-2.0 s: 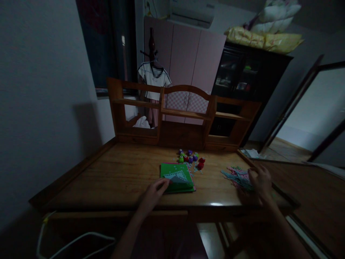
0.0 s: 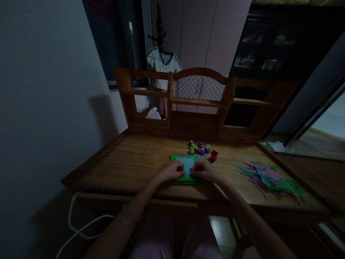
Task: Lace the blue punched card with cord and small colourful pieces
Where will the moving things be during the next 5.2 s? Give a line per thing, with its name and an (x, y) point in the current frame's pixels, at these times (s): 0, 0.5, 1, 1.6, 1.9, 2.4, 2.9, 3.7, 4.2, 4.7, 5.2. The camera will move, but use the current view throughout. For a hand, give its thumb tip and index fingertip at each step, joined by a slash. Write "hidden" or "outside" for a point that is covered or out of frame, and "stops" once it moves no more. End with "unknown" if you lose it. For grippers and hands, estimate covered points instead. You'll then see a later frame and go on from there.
left hand: (185, 173)/(183, 173) (185, 173)/(182, 173) (188, 176)/(182, 171) (187, 175)/(182, 171) (188, 176)/(182, 170) (188, 174)/(182, 172) (182, 180)/(183, 172) (191, 174)/(189, 174) (189, 175)/(189, 173) (188, 176)/(190, 166) (188, 176)/(188, 174)
right hand: (191, 173)/(193, 173) (191, 174)/(193, 173) (192, 174)/(192, 172) (196, 185)/(187, 173) (202, 182)/(193, 175) (204, 181)/(197, 175) (210, 175)/(204, 169) (194, 175)/(195, 175) stops

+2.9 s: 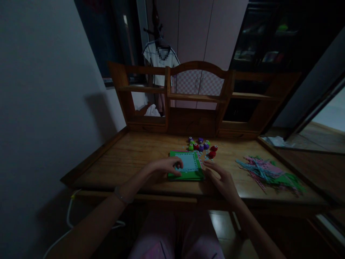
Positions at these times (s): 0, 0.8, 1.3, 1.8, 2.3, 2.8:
left hand: (181, 176)/(182, 168) (190, 170)/(188, 170) (188, 171)/(188, 169) (187, 171)/(189, 163) (187, 172)/(187, 170) (188, 172)/(187, 171)
right hand: (209, 170)/(203, 165) (193, 171)/(194, 171) stops

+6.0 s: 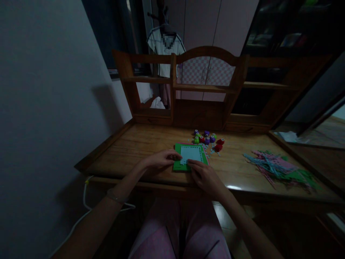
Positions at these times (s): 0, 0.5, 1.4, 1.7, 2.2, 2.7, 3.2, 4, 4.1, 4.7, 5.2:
left hand: (177, 164)/(183, 159) (183, 163)/(182, 161) (183, 162)/(182, 160) (182, 162)/(182, 160) (183, 161)/(182, 159) (182, 162)/(181, 158) (183, 159)/(182, 155) (174, 173)/(184, 165) (173, 173)/(184, 165) (178, 175)/(184, 165) (180, 176)/(186, 165)

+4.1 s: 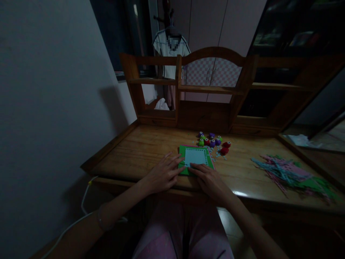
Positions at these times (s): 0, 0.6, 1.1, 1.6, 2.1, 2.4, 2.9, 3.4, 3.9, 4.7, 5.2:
left hand: (177, 176)/(188, 169) (182, 179)/(189, 168) (184, 180)/(191, 168) (197, 182)/(201, 169) (191, 182)/(196, 169) (180, 180)/(186, 168) (187, 162)/(188, 158) (186, 169)/(187, 165) (187, 168)/(187, 169) (182, 163)/(182, 163) (311, 185)/(291, 155)
right hand: (199, 176)/(188, 168) (201, 178)/(189, 168) (205, 178)/(195, 169) (216, 181)/(207, 172) (212, 180)/(204, 170) (215, 181)/(206, 172) (210, 171)/(203, 161) (200, 173)/(192, 163) stops

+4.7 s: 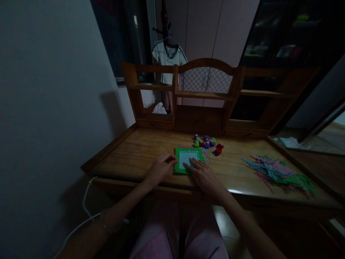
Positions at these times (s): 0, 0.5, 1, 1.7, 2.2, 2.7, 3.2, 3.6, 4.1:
left hand: (178, 162)/(178, 163) (290, 179)/(274, 154) (176, 165)/(180, 159) (181, 166)/(183, 158) (181, 166)/(183, 157) (183, 168)/(183, 157) (183, 169)/(183, 157) (184, 169)/(189, 163) (184, 171)/(194, 167)
right hand: (194, 174)/(185, 164) (194, 174)/(187, 163) (193, 170)/(189, 163) (186, 170)/(186, 167) (183, 168)/(183, 169) (190, 173)/(186, 166) (195, 175)/(194, 172) (194, 170)/(192, 168) (203, 173)/(198, 166)

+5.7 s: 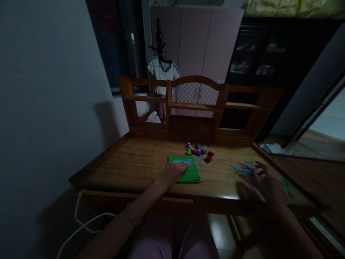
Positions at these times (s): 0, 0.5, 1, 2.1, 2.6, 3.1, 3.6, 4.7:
left hand: (184, 170)/(188, 169) (175, 166)/(178, 164) (178, 176)/(177, 175) (180, 172)/(177, 173) (179, 172)/(177, 172) (178, 172)/(176, 172) (177, 172)/(176, 172) (178, 186)/(182, 176)

